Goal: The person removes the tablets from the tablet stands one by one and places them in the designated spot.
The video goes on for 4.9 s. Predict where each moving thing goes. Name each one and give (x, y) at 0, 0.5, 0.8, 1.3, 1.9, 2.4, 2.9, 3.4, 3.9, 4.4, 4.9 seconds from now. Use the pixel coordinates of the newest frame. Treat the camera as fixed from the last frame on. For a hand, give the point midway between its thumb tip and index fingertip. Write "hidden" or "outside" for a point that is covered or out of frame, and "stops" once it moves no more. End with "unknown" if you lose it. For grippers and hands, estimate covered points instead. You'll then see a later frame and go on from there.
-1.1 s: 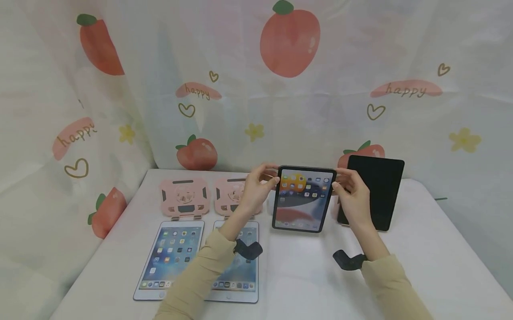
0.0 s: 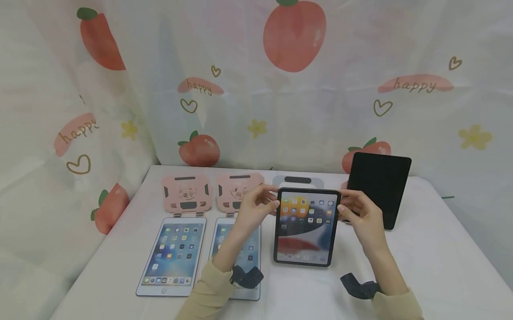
black-framed tablet with colorful screen: (305, 227) (304, 238) (302, 243) (300, 247) (301, 253) (301, 255) (300, 258) (300, 259) stops
left hand: (288, 195) (286, 202) (284, 205) (283, 209) (283, 214) (284, 217) (282, 221) (282, 223) (284, 224) (284, 222) (289, 218)
right hand: (347, 198) (343, 205) (339, 208) (336, 213) (333, 219) (331, 221) (330, 226) (329, 227) (329, 226) (330, 226) (335, 223)

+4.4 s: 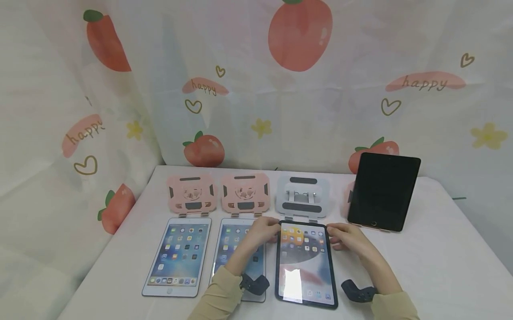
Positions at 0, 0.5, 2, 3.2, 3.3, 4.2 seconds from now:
left hand: (290, 223) (294, 219) (328, 206) (352, 178) (354, 176) (368, 162)
right hand: (337, 227) (341, 224) (394, 201) (426, 179) (428, 177) (426, 167)

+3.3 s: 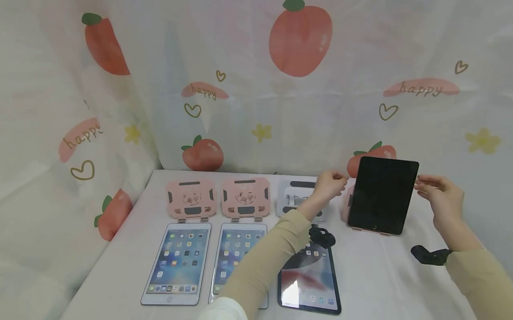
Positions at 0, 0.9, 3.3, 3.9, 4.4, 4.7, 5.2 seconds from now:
black tablet with dark screen: (383, 196) (383, 195) (391, 204) (392, 223) (389, 241) (389, 251) (389, 264)
left hand: (354, 179) (367, 165) (375, 173) (374, 189) (370, 204) (368, 213) (365, 225)
right hand: (426, 180) (424, 170) (434, 180) (433, 197) unknown

